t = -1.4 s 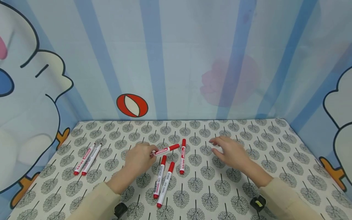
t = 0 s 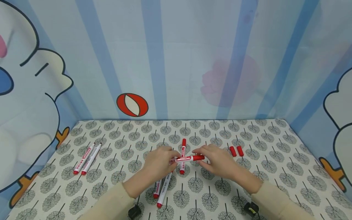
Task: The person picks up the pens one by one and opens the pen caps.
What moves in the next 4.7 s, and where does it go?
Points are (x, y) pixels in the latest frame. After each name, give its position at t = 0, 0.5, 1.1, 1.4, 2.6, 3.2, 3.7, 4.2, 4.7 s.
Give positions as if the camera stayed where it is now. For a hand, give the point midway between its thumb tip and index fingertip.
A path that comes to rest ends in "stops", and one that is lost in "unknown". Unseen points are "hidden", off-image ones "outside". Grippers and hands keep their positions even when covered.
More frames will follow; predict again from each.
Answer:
white marker pen with red end: (186, 159) (188, 158) (188, 157) (187, 157) (187, 156) (167, 151) (162, 151) (147, 150) (133, 146)
red pen cap: (199, 158) (202, 158) (201, 157) (202, 156) (202, 155) (216, 151) stops
left hand: (178, 156) (181, 156) (178, 155) (179, 155) (177, 152) (163, 149) (157, 151) (145, 150) (132, 147)
right hand: (193, 154) (194, 156) (194, 155) (195, 154) (196, 153) (208, 149) (209, 149) stops

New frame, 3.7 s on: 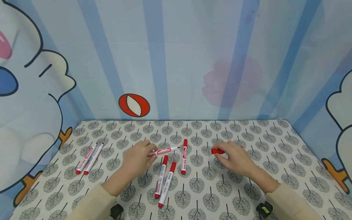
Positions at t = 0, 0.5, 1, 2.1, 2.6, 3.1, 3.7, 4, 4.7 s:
white marker pen with red end: (163, 151) (149, 150) (135, 147) (103, 153) (102, 155) (102, 156) (102, 156) stops
red pen cap: (218, 151) (219, 150) (220, 150) (219, 152) (219, 152) (220, 153) (220, 153) (222, 149) (226, 146)
left hand: (158, 151) (147, 150) (134, 148) (107, 155) (105, 162) (106, 161) (107, 160) (107, 156) (114, 152)
right hand: (210, 149) (211, 148) (213, 148) (212, 149) (212, 150) (212, 151) (213, 151) (215, 149) (219, 145)

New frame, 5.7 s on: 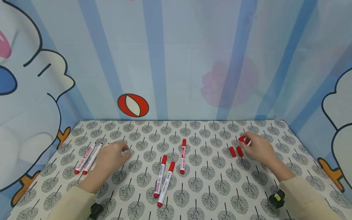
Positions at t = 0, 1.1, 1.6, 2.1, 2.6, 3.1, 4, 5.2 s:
red pen cap: (243, 140) (247, 148) stops
white marker pen with red end: (161, 177) (161, 177) (161, 177) (161, 177) (161, 177) (161, 177) (161, 177) (158, 169)
left hand: (132, 149) (147, 151) (149, 152) (149, 152) (154, 158) (157, 160) (161, 163) (160, 166)
right hand: (235, 138) (240, 146) (241, 145) (242, 144) (240, 140) (232, 141) (218, 142) (214, 145)

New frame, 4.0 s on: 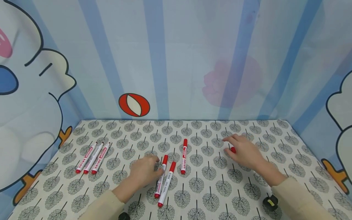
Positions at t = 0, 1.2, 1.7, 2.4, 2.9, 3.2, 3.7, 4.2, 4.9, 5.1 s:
white marker pen with red end: (161, 177) (159, 169) (155, 163) (155, 155) (162, 152) (168, 152) (176, 154) (182, 155) (184, 156) (185, 154)
red pen cap: (166, 159) (167, 160) (165, 156) (167, 152) (175, 150) (182, 151) (189, 153) (195, 156) (197, 155) (198, 154)
left hand: (162, 163) (161, 166) (159, 158) (158, 152) (166, 149) (171, 150) (177, 151) (183, 152) stops
right hand: (219, 142) (215, 145) (215, 145) (211, 147) (207, 147) (202, 147) (195, 150) stops

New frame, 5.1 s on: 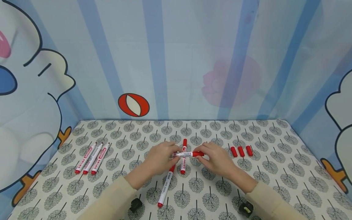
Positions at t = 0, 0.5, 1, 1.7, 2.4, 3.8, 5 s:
white marker pen with red end: (184, 154) (185, 154) (185, 153) (164, 150) (156, 150) (121, 149) (111, 153)
red pen cap: (198, 154) (199, 154) (199, 153) (216, 148) (219, 147) (225, 146) (228, 146)
left hand: (181, 152) (180, 152) (181, 152) (164, 147) (155, 148) (126, 147) (115, 156)
right hand: (193, 152) (193, 152) (194, 151) (209, 146) (211, 145) (219, 145) (221, 144)

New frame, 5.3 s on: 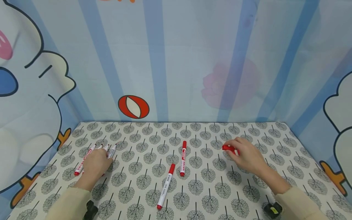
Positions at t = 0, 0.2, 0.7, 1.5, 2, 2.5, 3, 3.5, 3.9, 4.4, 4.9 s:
red pen cap: (228, 148) (228, 148) (227, 149) (228, 149) (232, 146) (236, 144) (244, 143) (252, 144) (256, 146) stops
left hand: (115, 158) (115, 158) (113, 157) (114, 155) (118, 149) (128, 148) (137, 152) (144, 155) (148, 160) (152, 163) (155, 164)
right hand: (221, 146) (222, 146) (221, 147) (223, 148) (226, 146) (229, 143) (236, 141) (244, 143) (249, 146) stops

